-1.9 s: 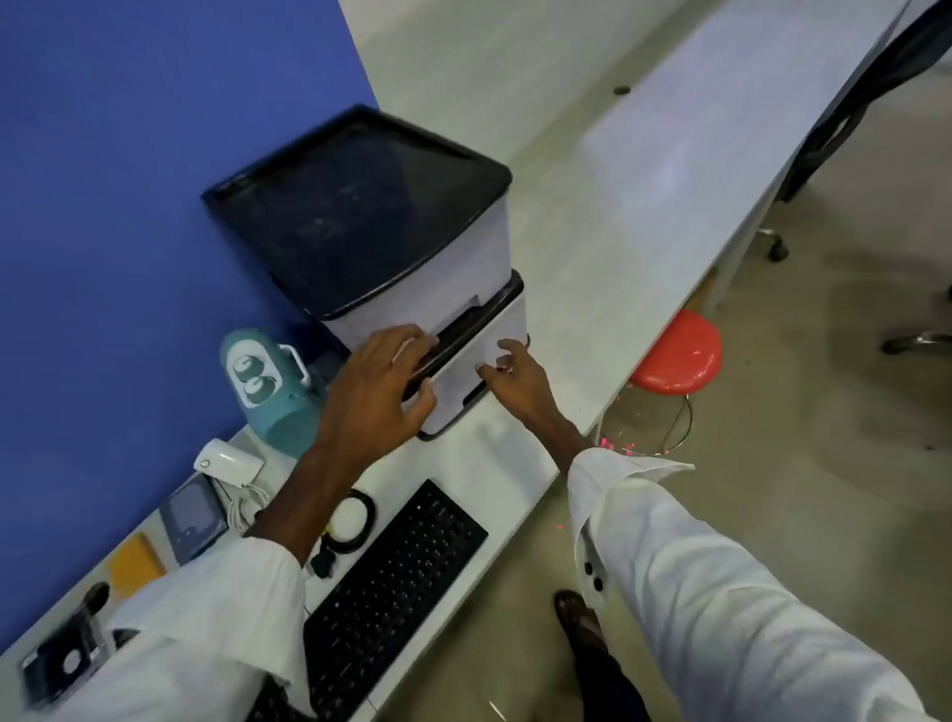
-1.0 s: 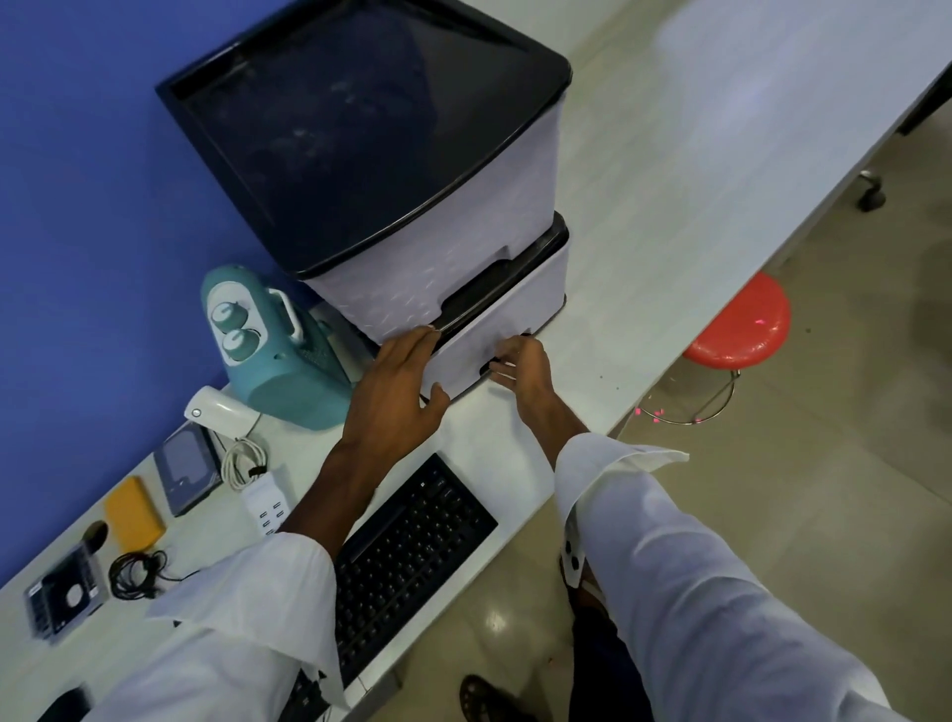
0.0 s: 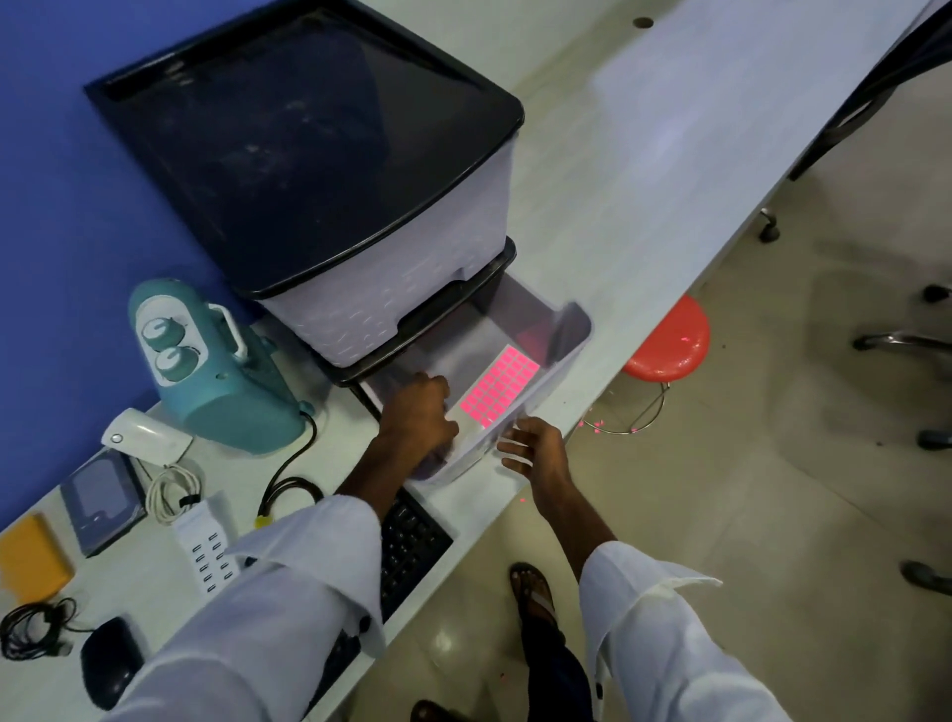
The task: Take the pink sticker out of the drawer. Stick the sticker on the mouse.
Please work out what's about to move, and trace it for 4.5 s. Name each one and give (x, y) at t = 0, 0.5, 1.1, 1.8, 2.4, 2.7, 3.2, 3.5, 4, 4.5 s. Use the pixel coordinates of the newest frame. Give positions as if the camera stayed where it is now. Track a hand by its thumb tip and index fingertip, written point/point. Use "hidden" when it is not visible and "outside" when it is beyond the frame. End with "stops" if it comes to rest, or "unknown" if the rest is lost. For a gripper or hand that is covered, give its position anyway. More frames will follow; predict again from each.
grey plastic drawer: (491, 380) (483, 391) (498, 384) (494, 333) (487, 323) (489, 336) stops
sheet of pink stickers: (491, 395) (493, 391) (477, 379) (327, 453) (210, 538) (144, 587) (107, 647) (126, 654) (114, 649) (112, 631)
left hand: (459, 425)/(445, 396) (459, 422)/(437, 386) (451, 399)/(439, 385) (291, 499)/(285, 485) (204, 581)/(200, 571) (154, 628)/(147, 624) (124, 682)/(123, 666) (148, 677)/(143, 663) (147, 684)/(144, 668) (133, 683)/(131, 664)
right hand: (518, 431)/(507, 429) (519, 429)/(509, 426) (505, 428)/(517, 424) (435, 416)/(457, 385) (349, 449)/(360, 435) (180, 589)/(189, 593) (145, 647)/(151, 610) (154, 655)/(150, 633) (133, 677)/(142, 656) (151, 636)/(139, 639)

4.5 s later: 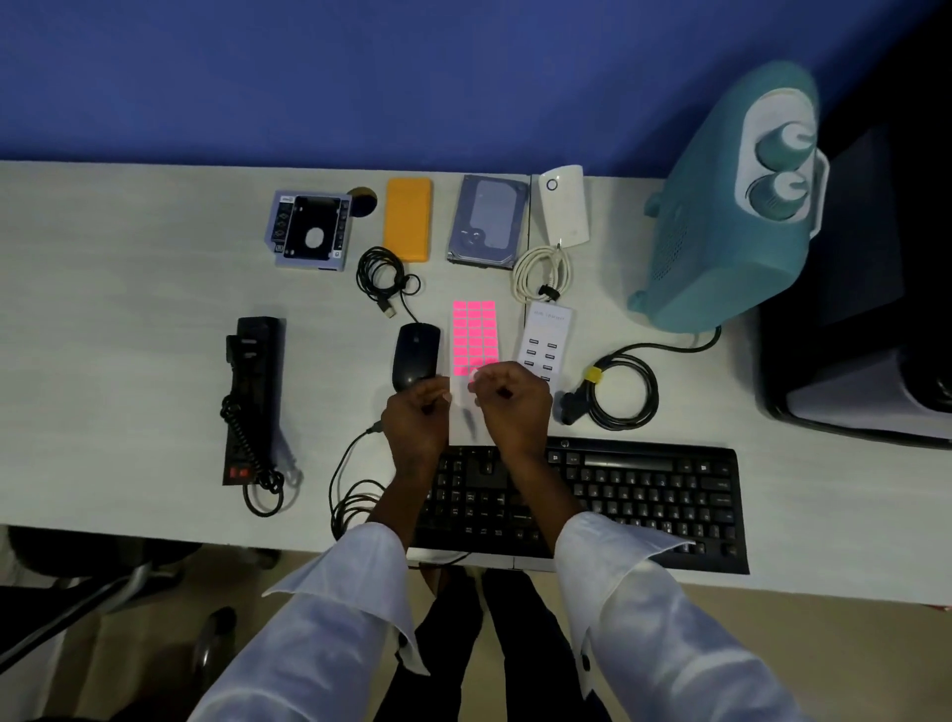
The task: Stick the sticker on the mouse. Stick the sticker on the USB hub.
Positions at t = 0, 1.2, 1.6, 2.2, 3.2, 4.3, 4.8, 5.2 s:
sheet of pink stickers: (474, 357) (464, 343) (464, 343) (464, 343) (479, 354) (481, 345) (477, 332) (477, 332)
black wired mouse: (416, 356) (391, 362) (391, 360) (395, 339) (402, 353) stops
small pink sticker: (474, 374) (390, 353) (385, 345) hidden hidden hidden hidden hidden
small pink sticker: hidden hidden hidden hidden hidden hidden (508, 376) (556, 375)
left hand: (439, 400)/(444, 383) (373, 365)/(399, 356) (371, 362)/(397, 352) (399, 351)/(369, 317) (456, 385)/(444, 379) (453, 387)/(460, 366) (465, 380)/(448, 352) (534, 375)/(522, 348)
right hand: (482, 385)/(476, 379) (395, 356)/(400, 349) (385, 347)/(404, 329) (432, 364)/(452, 331) (482, 423)/(486, 390) (474, 379)/(480, 378) (512, 389)/(511, 377) (562, 386)/(563, 367)

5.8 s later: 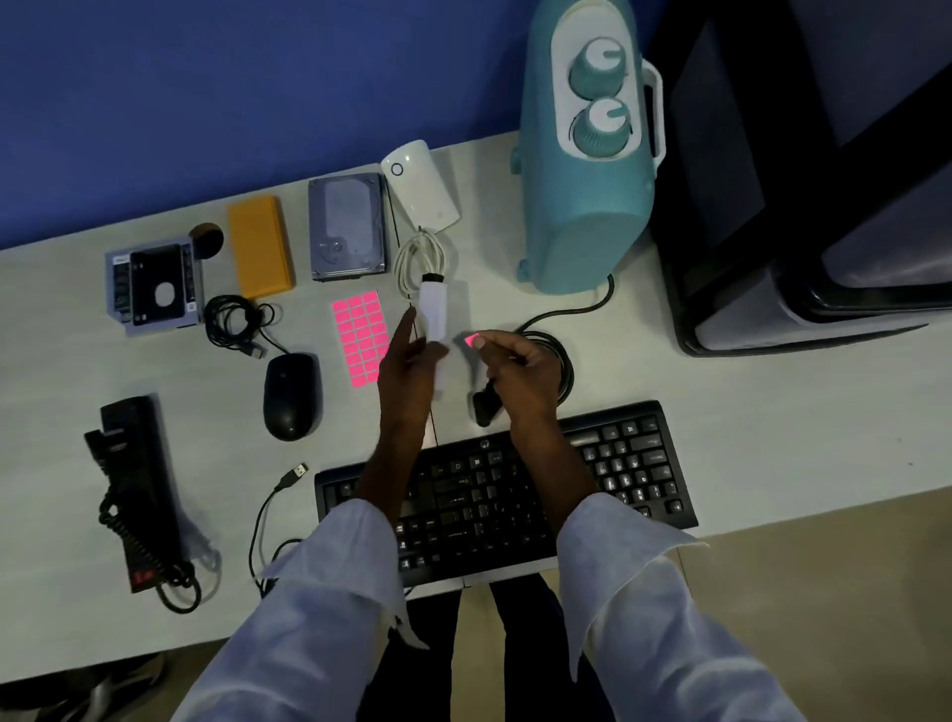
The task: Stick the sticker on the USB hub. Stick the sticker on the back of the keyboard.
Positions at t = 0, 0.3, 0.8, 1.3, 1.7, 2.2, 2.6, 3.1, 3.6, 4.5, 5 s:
sheet of pink stickers: (364, 350) (364, 350) (364, 350) (364, 350) (364, 350) (364, 350) (364, 350) (357, 362) (351, 366) (351, 358) (342, 359)
white multi-port USB hub: (431, 330) (426, 351) (424, 354) (425, 355) (435, 338) (443, 339) (441, 348) stops
small pink sticker: (472, 341) (432, 338) (419, 340) (422, 342) hidden hidden hidden hidden hidden hidden hidden
left hand: (446, 345)/(418, 315) (407, 360)/(425, 353) (403, 363)/(409, 356) (406, 361)/(418, 352) (461, 358)/(408, 323) (452, 366)/(422, 329) (382, 404)/(348, 368) (358, 410)/(340, 371) (363, 409)/(317, 372) (360, 387)/(357, 375) (355, 390)/(353, 375)
right hand: (478, 343)/(478, 338) (441, 341)/(439, 337) (421, 347)/(427, 331) (416, 350)/(450, 321) (474, 354)/(481, 326) (457, 363)/(458, 342) (393, 401)/(397, 371) (381, 404)/(399, 367) (385, 404)/(390, 379) (380, 385)/(379, 383) (360, 385)/(375, 384)

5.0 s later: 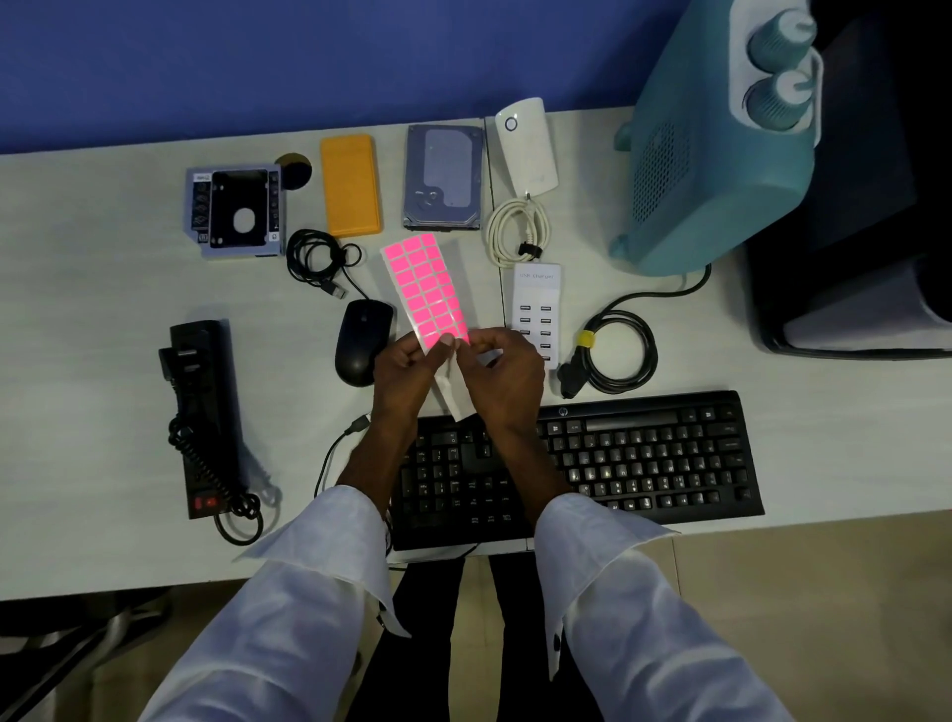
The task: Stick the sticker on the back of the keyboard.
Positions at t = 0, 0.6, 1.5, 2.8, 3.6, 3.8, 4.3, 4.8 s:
sheet of pink stickers: (431, 310) (430, 311) (449, 290) stops
black keyboard: (574, 467) (574, 467) (574, 467) (613, 446) (580, 397) (576, 397) (577, 396) (585, 397)
small pink sticker: (463, 338) (469, 339) (533, 378) (671, 496) (613, 384) (608, 376) (606, 369) (607, 368)
left hand: (448, 341)/(446, 326) (446, 336)/(445, 323) (529, 387)/(542, 373) (600, 509)/(624, 421) (591, 372)/(607, 349) (585, 368)/(602, 348) (585, 365)/(606, 338) (598, 370)/(614, 340)
right hand: (456, 336)/(466, 338) (475, 340)/(469, 338) (539, 392)/(538, 381) (665, 508)/(665, 499) (616, 403)/(612, 394) (613, 390)/(614, 383) (604, 372)/(622, 387) (616, 370)/(623, 397)

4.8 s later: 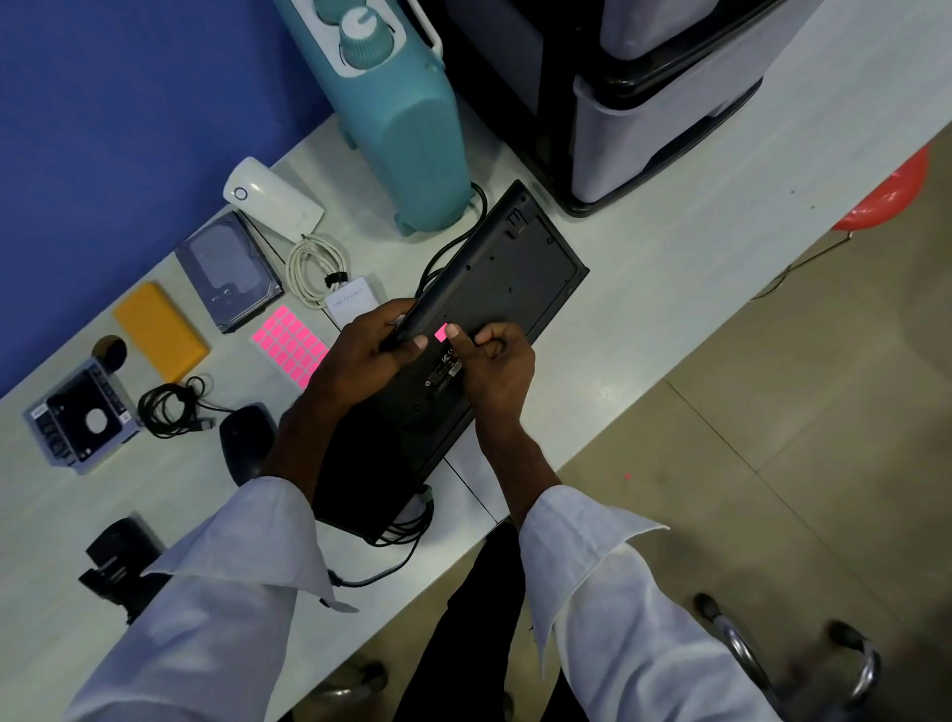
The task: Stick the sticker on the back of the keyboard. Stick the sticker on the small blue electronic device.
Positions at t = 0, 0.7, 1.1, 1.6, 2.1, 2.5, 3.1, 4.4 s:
black keyboard: (442, 368) (494, 411) (505, 420) (494, 411) stops
coiled black keyboard cable: (405, 518) (405, 518) (405, 518) (405, 518) (451, 515) (492, 512) (409, 660) (318, 558)
left hand: (426, 341)/(430, 305) (514, 431)/(523, 385) (538, 467)/(553, 432) (526, 473)/(550, 449) (531, 564)/(530, 565) (492, 581)/(495, 590) (380, 696)/(388, 687) (310, 430)/(291, 420)
right hand: (450, 328)/(474, 345) (543, 419)/(531, 410) (572, 445)/(557, 443) (569, 451)/(561, 442) (542, 508)/(536, 506) (483, 560)/(486, 520) (419, 655)/(406, 672) (332, 416)/(323, 417)

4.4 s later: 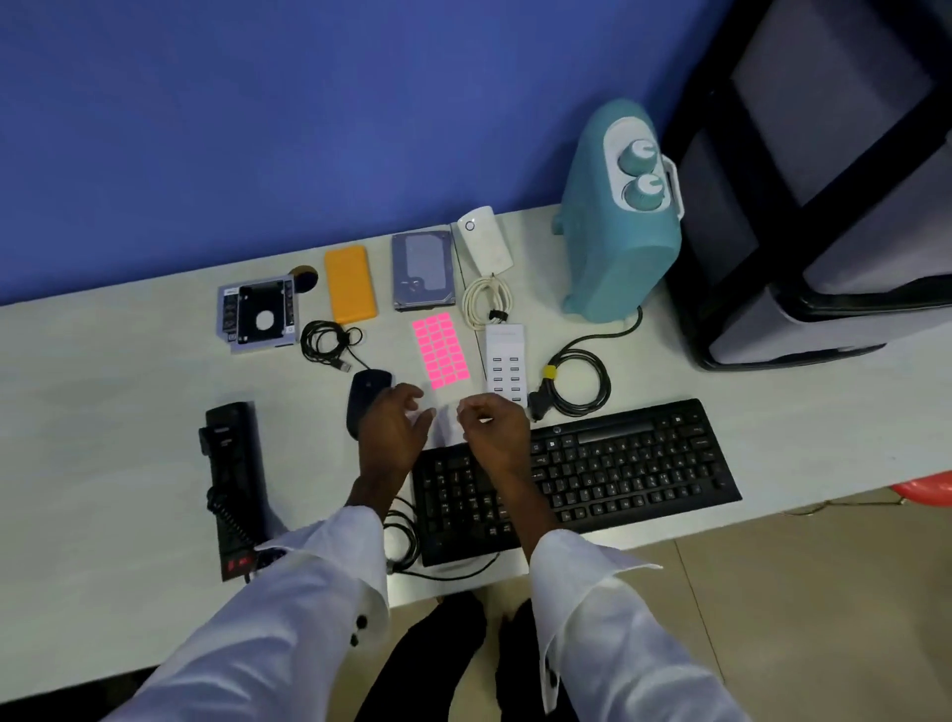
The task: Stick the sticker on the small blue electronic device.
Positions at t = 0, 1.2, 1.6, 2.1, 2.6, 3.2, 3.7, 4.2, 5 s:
sheet of pink stickers: (445, 365) (439, 363) (432, 365) (437, 353) (421, 356) (420, 357) (430, 355) (431, 338) (431, 338)
small pink sticker: hidden hidden hidden hidden hidden hidden (435, 371) (476, 356) (663, 308)
left hand: (432, 414)/(422, 399) (445, 406)/(435, 383) (440, 407)/(426, 387) (429, 390)/(424, 386) (421, 392)/(429, 382) (415, 397)/(423, 383) (412, 399)/(420, 384) (466, 361)/(474, 355) (744, 205)/(644, 131)
right hand: (462, 413)/(456, 410) (462, 408)/(465, 372) (458, 397)/(466, 371) (444, 386)/(447, 363) (434, 377)/(438, 373) (431, 379)/(436, 369) (442, 370)/(437, 370) (486, 358)/(483, 349) (665, 312)/(665, 309)

